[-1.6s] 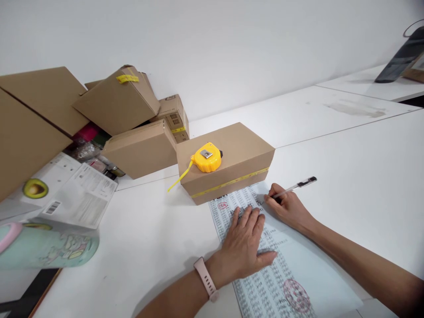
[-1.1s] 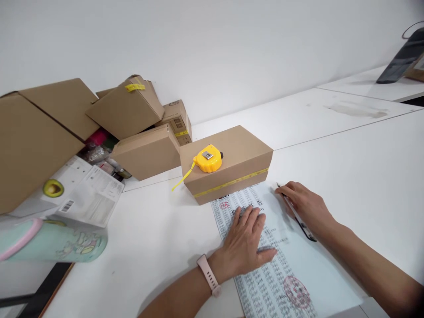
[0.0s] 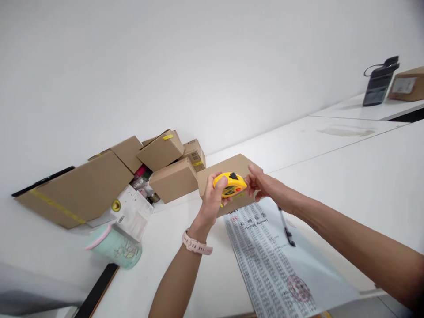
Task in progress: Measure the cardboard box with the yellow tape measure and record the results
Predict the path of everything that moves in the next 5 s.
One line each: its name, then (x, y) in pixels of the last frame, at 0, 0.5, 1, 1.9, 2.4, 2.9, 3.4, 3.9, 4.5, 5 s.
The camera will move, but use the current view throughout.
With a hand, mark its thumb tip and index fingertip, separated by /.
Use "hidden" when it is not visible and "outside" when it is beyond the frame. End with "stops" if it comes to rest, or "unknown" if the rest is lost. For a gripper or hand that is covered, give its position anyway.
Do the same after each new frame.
yellow tape measure: (230, 185) (182, 188) (180, 191) (190, 187) (243, 225) (242, 191) (247, 196) (252, 200) (263, 205) (198, 219)
left hand: (225, 174)/(224, 174) (178, 179)/(182, 184) (179, 184)/(181, 185) (187, 178)/(190, 182) (230, 218)/(245, 217) (233, 177)/(241, 184) (236, 180)/(245, 187) (237, 182)/(245, 187) (247, 185)/(251, 189) (200, 211)/(197, 207)
right hand: (247, 165)/(248, 190) (250, 149)/(257, 155) (248, 160)/(251, 165) (244, 159)/(251, 163) (230, 146)/(236, 156) (239, 164)/(237, 165) (232, 161)/(224, 158) (230, 164)/(222, 163) (230, 165)/(221, 163) (266, 158)/(261, 157)

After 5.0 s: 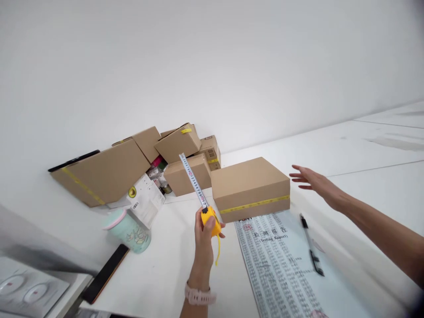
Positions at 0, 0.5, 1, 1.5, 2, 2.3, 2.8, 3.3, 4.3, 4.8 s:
yellow tape measure: (210, 221) (206, 190) (240, 225) (299, 262) (301, 261) (308, 267) (309, 268) (234, 256) (213, 227) outside
cardboard box with yellow tape stripe: (250, 188) (253, 174) (261, 183) (259, 183) (260, 185) (260, 185) (260, 184) (262, 186) (250, 192) (250, 192)
left hand: (215, 216)/(211, 209) (209, 184)/(209, 183) (251, 219)/(238, 206) (316, 262)/(295, 243) (317, 257)/(298, 240) (328, 265)/(300, 241) (328, 265)/(304, 246) (245, 259)/(225, 230) (227, 231)/(212, 211) outside/(286, 305)
right hand: (298, 166)/(289, 164) (278, 149)/(277, 144) (276, 157)/(276, 154) (275, 158)/(266, 154) (273, 158)/(254, 155) (272, 158)/(254, 156) (269, 159)/(254, 157) (272, 166)/(270, 154) (304, 184)/(302, 174) (389, 222)/(368, 221)

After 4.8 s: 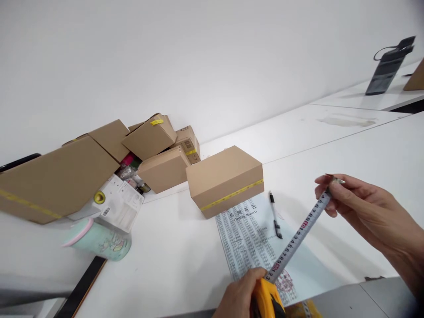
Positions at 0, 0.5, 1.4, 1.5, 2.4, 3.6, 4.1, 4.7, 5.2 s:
yellow tape measure: (268, 301) (232, 254) (209, 170) stops
black and clear pen: (275, 216) (275, 216) (329, 215) (316, 212) (271, 193) stops
left hand: outside/(259, 271) (243, 270)/(208, 218) (268, 244)/(258, 219) (271, 251)/(258, 219) unknown
right hand: (329, 186)/(315, 188) (273, 224)/(272, 228) (309, 203)/(312, 206) (313, 196)/(293, 198) (253, 198)/(262, 205) (253, 204)/(260, 207) stops

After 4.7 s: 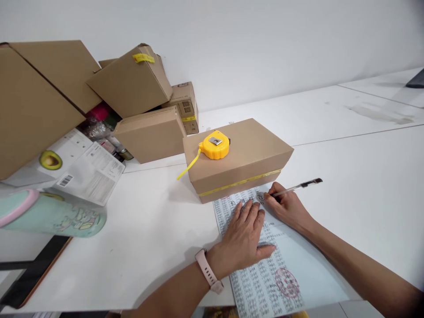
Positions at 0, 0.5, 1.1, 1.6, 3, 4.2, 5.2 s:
black and clear pen: (294, 188) (294, 187) (295, 187) (294, 186) (298, 185) (297, 185) (303, 215)
right hand: (265, 195)/(272, 199) (265, 196)/(272, 199) (266, 195)/(272, 199) (266, 195)/(273, 198) (268, 194)/(274, 198) (269, 194)/(275, 197) (303, 197)/(288, 190)

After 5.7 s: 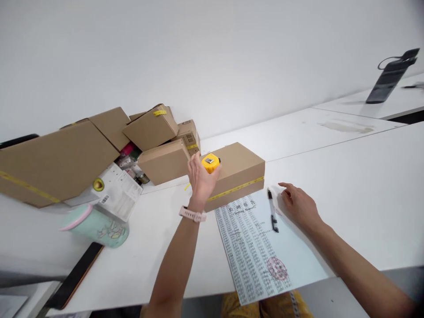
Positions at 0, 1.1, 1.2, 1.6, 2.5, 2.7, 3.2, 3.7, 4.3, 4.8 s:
yellow tape measure: (211, 163) (218, 182) (193, 175) (155, 186) (175, 179) (174, 179) (226, 233) (238, 190) (247, 196) (187, 220)
left hand: (219, 167)/(201, 153) (215, 177)/(222, 180) (186, 168)/(195, 171) (150, 177)/(157, 183) (169, 170)/(176, 176) (170, 170)/(176, 175) (222, 240)/(230, 220) (231, 176)/(239, 181) (242, 183)/(246, 186) (192, 215)/(182, 205)
right hand: (286, 193)/(279, 187) (255, 166)/(262, 177) (265, 141)/(270, 150) (258, 142)/(263, 148) (240, 151)/(240, 163) (239, 153)/(241, 160) (230, 139)/(238, 147) unknown

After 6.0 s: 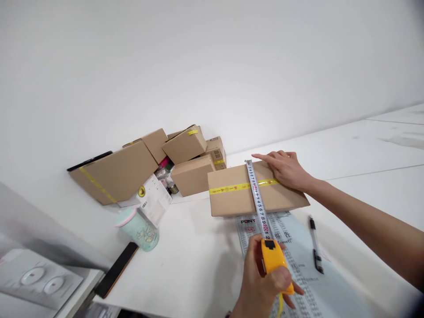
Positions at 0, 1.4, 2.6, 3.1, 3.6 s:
yellow tape measure: (276, 264) (268, 276) outside (236, 209) (239, 193)
cardboard box with yellow tape stripe: (256, 188) (257, 192) (254, 206) stops
left hand: (289, 274)/(274, 243) (293, 302)/(255, 241) outside/(282, 294) (244, 219)/(238, 197) (249, 209)/(245, 187)
right hand: (272, 163)/(253, 156) (265, 170)/(260, 163) (325, 259)/(321, 286) (295, 249)/(294, 241) (297, 256)/(295, 245)

